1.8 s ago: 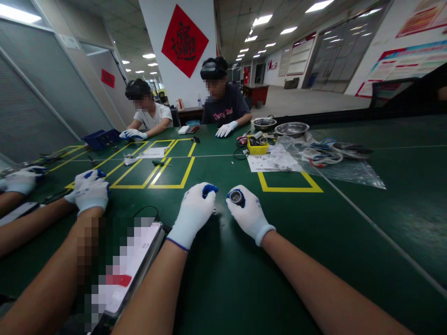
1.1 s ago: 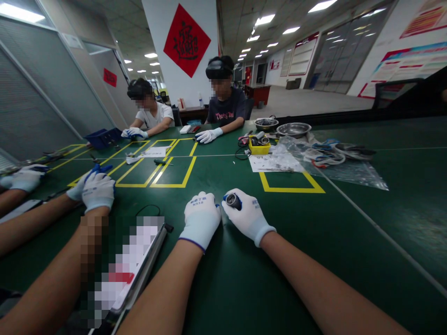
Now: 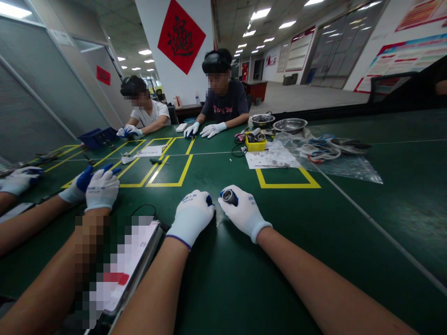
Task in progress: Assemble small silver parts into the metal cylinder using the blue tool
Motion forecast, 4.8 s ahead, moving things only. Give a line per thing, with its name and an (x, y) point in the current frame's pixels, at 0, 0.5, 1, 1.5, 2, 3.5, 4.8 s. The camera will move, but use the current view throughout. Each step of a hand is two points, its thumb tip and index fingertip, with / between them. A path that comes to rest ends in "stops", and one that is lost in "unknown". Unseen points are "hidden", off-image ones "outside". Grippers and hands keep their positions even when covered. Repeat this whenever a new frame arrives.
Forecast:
metal cylinder: (228, 196) (228, 197) (233, 194) (240, 191) (240, 190) (244, 191) (234, 204)
left hand: (212, 206)/(210, 205) (212, 205)/(211, 205) (213, 195)/(213, 196) (221, 193)/(223, 191) (223, 194)/(225, 191) (227, 195)/(233, 191) (232, 204)/(227, 207)
right hand: (220, 199)/(222, 199) (220, 200)/(221, 199) (225, 196)/(223, 193) (228, 192)/(228, 192) (229, 191)/(230, 193) (230, 189)/(236, 195) (223, 208)/(225, 208)

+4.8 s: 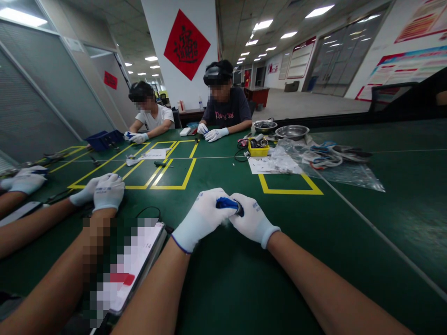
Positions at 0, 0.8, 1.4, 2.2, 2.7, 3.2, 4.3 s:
metal cylinder: (237, 208) (237, 208) (238, 208) (238, 207) (238, 207) (236, 204) (236, 197)
left hand: (236, 209)/(231, 211) (235, 207)/(236, 212) (233, 208)/(231, 211) (232, 207)/(232, 206) (235, 207)/(228, 204) (231, 203)/(227, 200) (238, 208)/(238, 197)
right hand: (226, 212)/(228, 212) (225, 212)/(227, 213) (226, 212)/(227, 213) (225, 211)/(228, 212) (226, 209)/(229, 212) (226, 208)/(226, 208) (227, 206)/(234, 179)

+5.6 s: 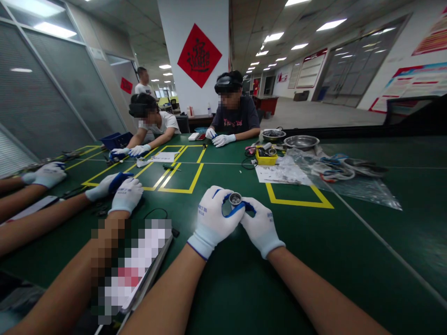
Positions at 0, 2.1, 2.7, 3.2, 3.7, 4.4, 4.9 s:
metal cylinder: (235, 199) (214, 187) (217, 187) (217, 187) (230, 195) stops
left hand: (239, 205)/(235, 198) (220, 189)/(214, 187) (222, 189)/(215, 187) (222, 191)/(215, 185) (231, 202)/(231, 186) stops

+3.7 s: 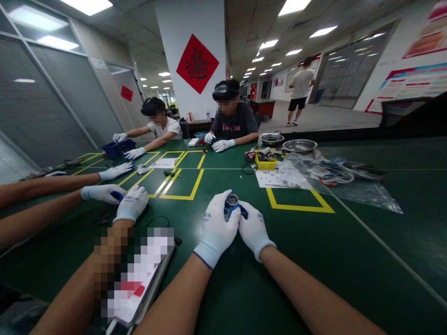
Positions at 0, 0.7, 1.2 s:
right hand: (236, 210)/(230, 203) (235, 212)/(232, 210) (235, 213)/(232, 212)

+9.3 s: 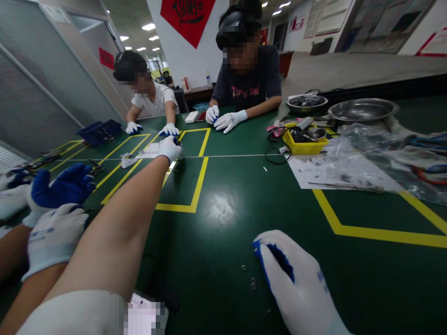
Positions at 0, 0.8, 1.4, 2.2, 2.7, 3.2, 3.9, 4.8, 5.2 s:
left hand: (182, 148)/(179, 144) (269, 244)/(258, 222) (198, 217)/(175, 207) (262, 303)/(240, 250) (273, 244)/(258, 212) (266, 241)/(267, 225) (258, 228)/(262, 214) (261, 226)/(262, 214) (256, 225)/(260, 213)
right hand: (261, 242)/(254, 252) (257, 241)/(251, 239) (256, 238)/(250, 236) (260, 238)/(253, 238) (262, 242)/(248, 228) (262, 243)/(250, 231) (263, 230)/(255, 232) (262, 230)/(255, 232) (257, 231)/(246, 226)

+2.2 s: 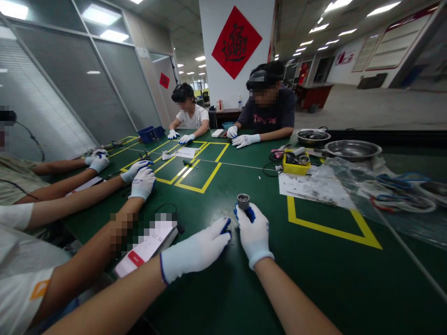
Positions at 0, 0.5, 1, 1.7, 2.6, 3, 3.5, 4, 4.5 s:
left hand: (228, 235)/(227, 219) (243, 210)/(241, 194) (241, 210)/(243, 199) (239, 204)/(243, 196) (241, 203)/(243, 195) (238, 202)/(242, 194) (240, 202)/(243, 195) (236, 199)/(238, 193) (237, 200)/(239, 194)

